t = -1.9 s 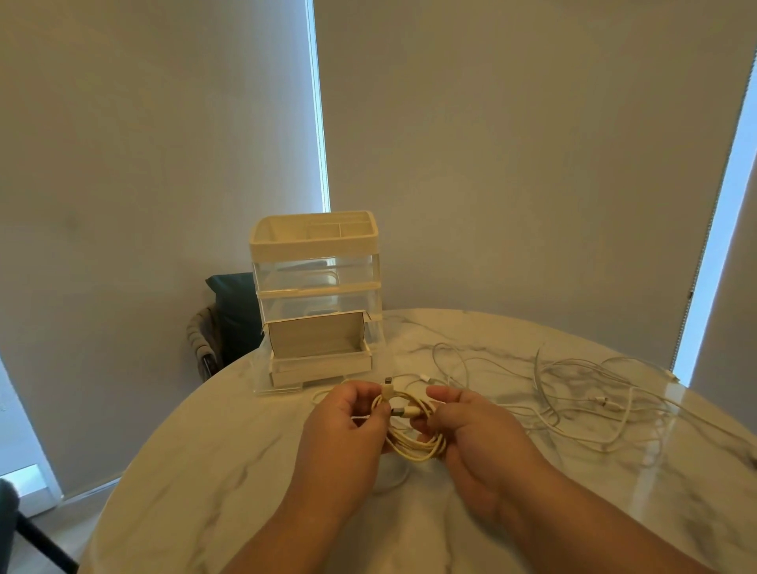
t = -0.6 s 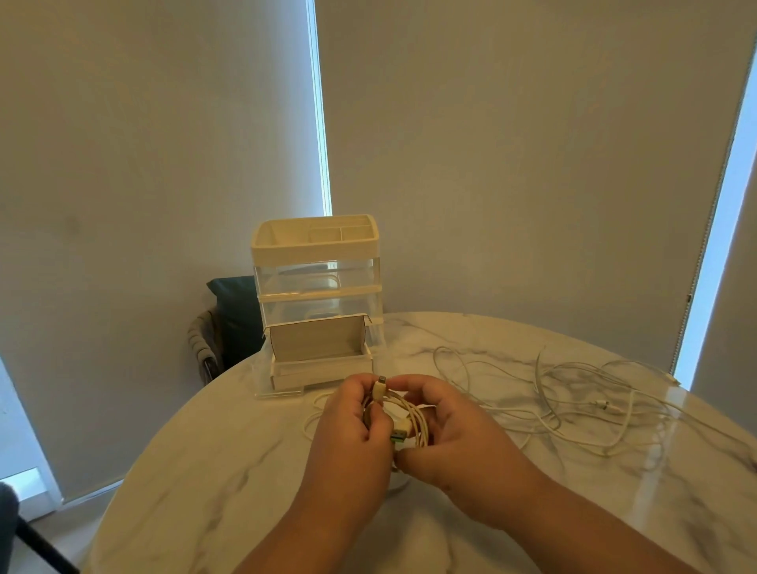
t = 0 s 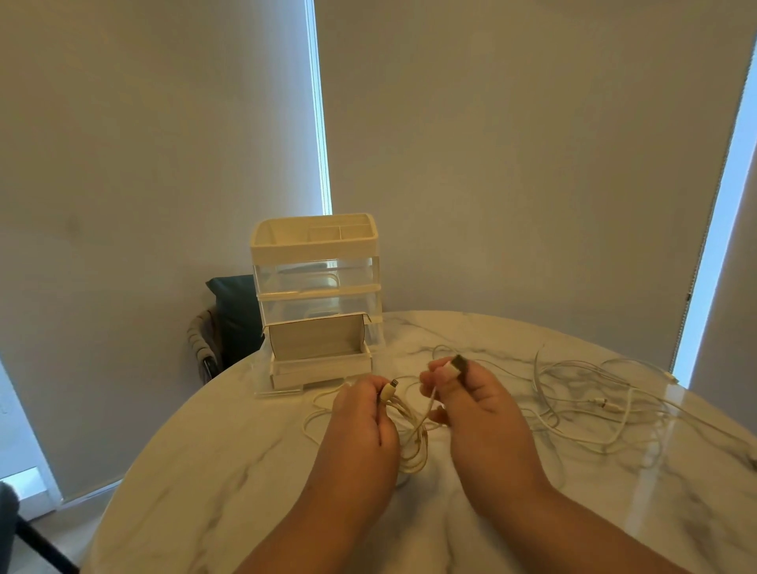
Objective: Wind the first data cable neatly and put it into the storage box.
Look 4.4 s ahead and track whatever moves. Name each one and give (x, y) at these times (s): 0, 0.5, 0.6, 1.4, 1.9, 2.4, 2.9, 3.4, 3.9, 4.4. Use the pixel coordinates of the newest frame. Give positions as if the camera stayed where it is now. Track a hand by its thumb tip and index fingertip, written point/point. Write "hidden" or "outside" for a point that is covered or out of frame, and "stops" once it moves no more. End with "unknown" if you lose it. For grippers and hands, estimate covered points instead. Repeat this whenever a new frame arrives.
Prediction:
left hand: (386, 399)/(405, 386) (385, 392)/(398, 373) (383, 390)/(399, 373) (387, 398)/(404, 387) (390, 401)/(415, 394) (387, 400)/(400, 386) (403, 400)/(403, 402) (404, 401)/(397, 413) (395, 396)/(399, 391) (369, 380)/(392, 379)
right hand: (439, 367)/(425, 367) (424, 383)/(426, 368) (424, 377)/(423, 383) (413, 428)/(405, 397) (417, 446)/(404, 443) (399, 410)/(404, 403) (404, 394)/(406, 403) (401, 402)/(401, 398) (411, 416)/(403, 387) (415, 405)/(413, 389)

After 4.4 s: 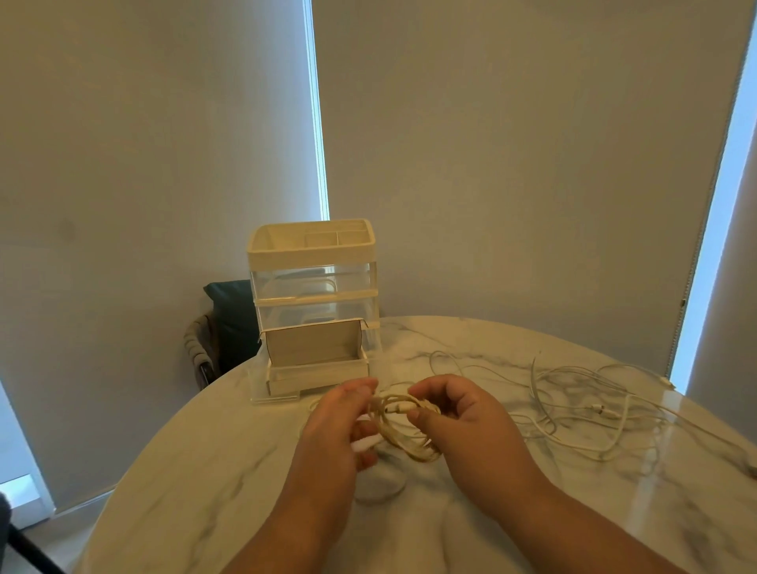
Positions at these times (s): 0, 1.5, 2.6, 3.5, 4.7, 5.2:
cream-white coiled USB cable: (405, 426) (399, 427) (387, 419) (382, 416) (336, 349) (358, 357)
left hand: (364, 387)/(388, 386) (402, 434)/(392, 399) (404, 457)/(383, 397) (393, 446)/(374, 394) (343, 350)/(336, 348) (354, 355)/(338, 355)
right hand: (411, 412)/(409, 396) (413, 419)/(401, 409) (405, 447)/(402, 400) (409, 438)/(406, 394) (374, 366)/(376, 351) (363, 374)/(364, 355)

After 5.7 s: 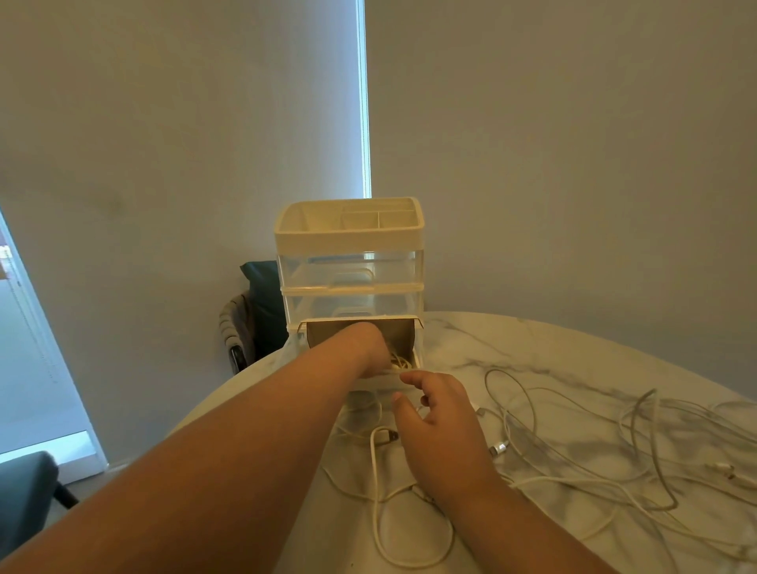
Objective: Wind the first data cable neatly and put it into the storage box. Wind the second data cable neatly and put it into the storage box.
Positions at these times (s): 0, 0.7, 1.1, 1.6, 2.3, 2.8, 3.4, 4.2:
cream-white coiled USB cable: (399, 361) (381, 369) stops
white USB data cable: (386, 491) (386, 491) (386, 491) (399, 502) (386, 520) (390, 540) (444, 496) (341, 528)
left hand: (375, 356)/(366, 356) (374, 318)/(390, 312) (361, 436)/(354, 447) (359, 446)/(368, 457) (356, 441)/(349, 454) (350, 427)/(376, 413) (444, 455)/(478, 471) (281, 334)/(285, 326)
right hand: (400, 390)/(399, 367) (412, 384)/(402, 362) (441, 377)/(419, 363) (493, 534)/(471, 500) outside/(405, 544) (506, 473)/(502, 494) (487, 461)/(476, 443) outside

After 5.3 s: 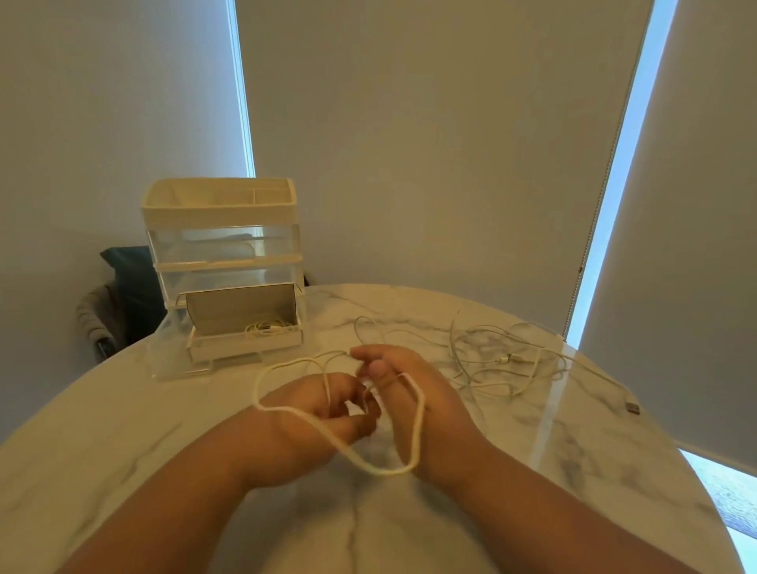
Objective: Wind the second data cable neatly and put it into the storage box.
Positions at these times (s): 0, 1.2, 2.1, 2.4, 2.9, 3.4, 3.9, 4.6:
white USB data cable: (343, 436) (334, 340) (241, 314) (264, 309) (357, 394) (363, 414) (355, 396) (369, 406)
left hand: (377, 421)/(380, 416) (349, 348)/(358, 312) (303, 320)/(321, 311) (320, 329)/(334, 311) (381, 427)/(389, 422) (379, 421)/(387, 412) (341, 364)/(344, 402) (362, 418)/(380, 433)
right hand: (373, 360)/(349, 352) (363, 421)/(351, 415) (462, 381)/(447, 386) (500, 294)/(480, 278) (425, 358)/(411, 374) (403, 342)/(399, 350) (425, 345)/(420, 337) (369, 374)/(337, 334)

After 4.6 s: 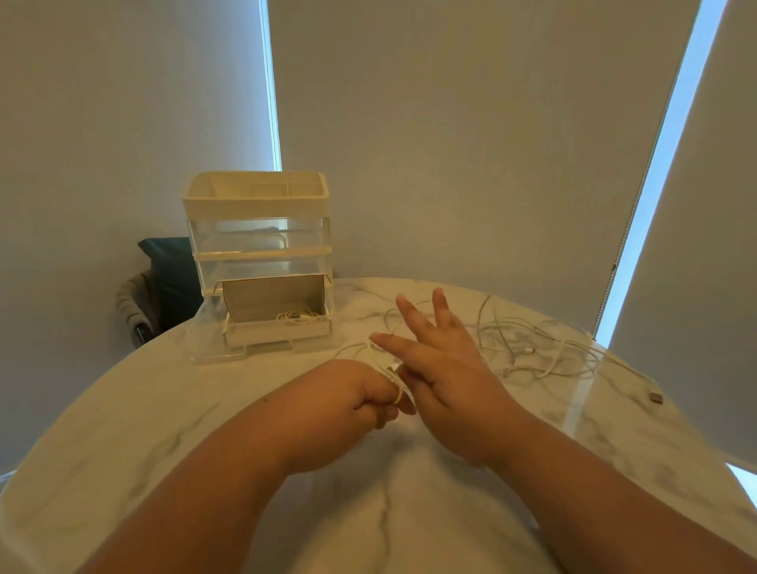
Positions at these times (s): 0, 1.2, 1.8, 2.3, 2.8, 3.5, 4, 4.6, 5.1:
white USB data cable: (403, 393) (411, 401) (402, 401) (402, 409) (396, 396) (369, 382) (397, 367) (414, 369) (387, 383)
left hand: (396, 404)/(414, 419) (414, 368)/(450, 374) (386, 342)/(422, 331) (404, 365)/(438, 359) (379, 331)/(412, 321) (338, 314)/(359, 290) (387, 353)/(413, 367) (414, 377)/(443, 395) (365, 302)/(403, 312)
right hand: (403, 362)/(372, 322) (431, 329)/(419, 323) (406, 364)/(383, 372) (396, 381)/(376, 379) (384, 384)/(370, 404) (382, 389)/(351, 387) (413, 355)/(399, 369) (430, 342)/(413, 334) (388, 375)/(379, 395)

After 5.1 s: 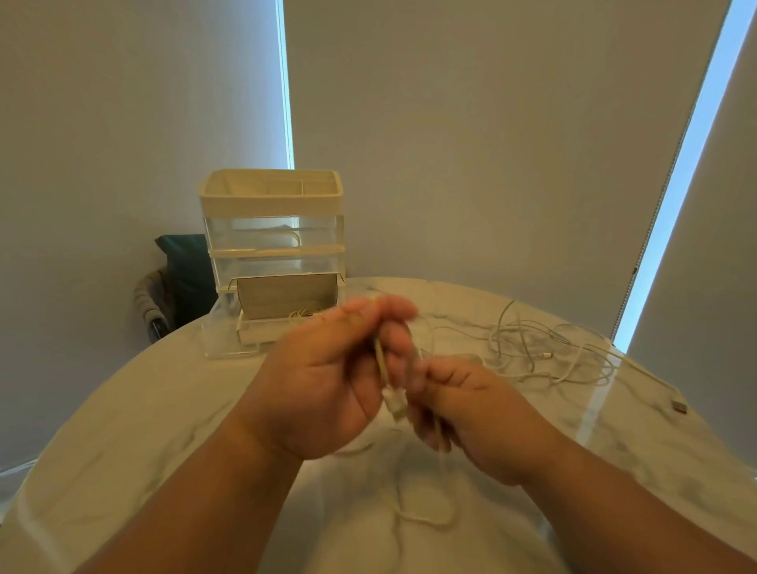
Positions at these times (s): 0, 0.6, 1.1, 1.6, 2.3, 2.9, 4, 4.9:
white USB data cable: (402, 385) (342, 373) (390, 366) (416, 368) (421, 364) (370, 349) (408, 357) (424, 387)
left hand: (381, 302)/(420, 313) (306, 290)/(328, 273) (385, 337)/(407, 333) (412, 368)/(418, 389) (427, 368)/(429, 412) (355, 296)/(390, 276) (422, 378)/(448, 379) (427, 397)/(442, 438)
right hand: (403, 376)/(393, 396) (365, 440)/(356, 445) (416, 365)/(384, 367) (435, 353)/(415, 365) (441, 338)/(431, 339) (376, 415)/(358, 434) (410, 387)/(404, 400) (431, 363)/(441, 352)

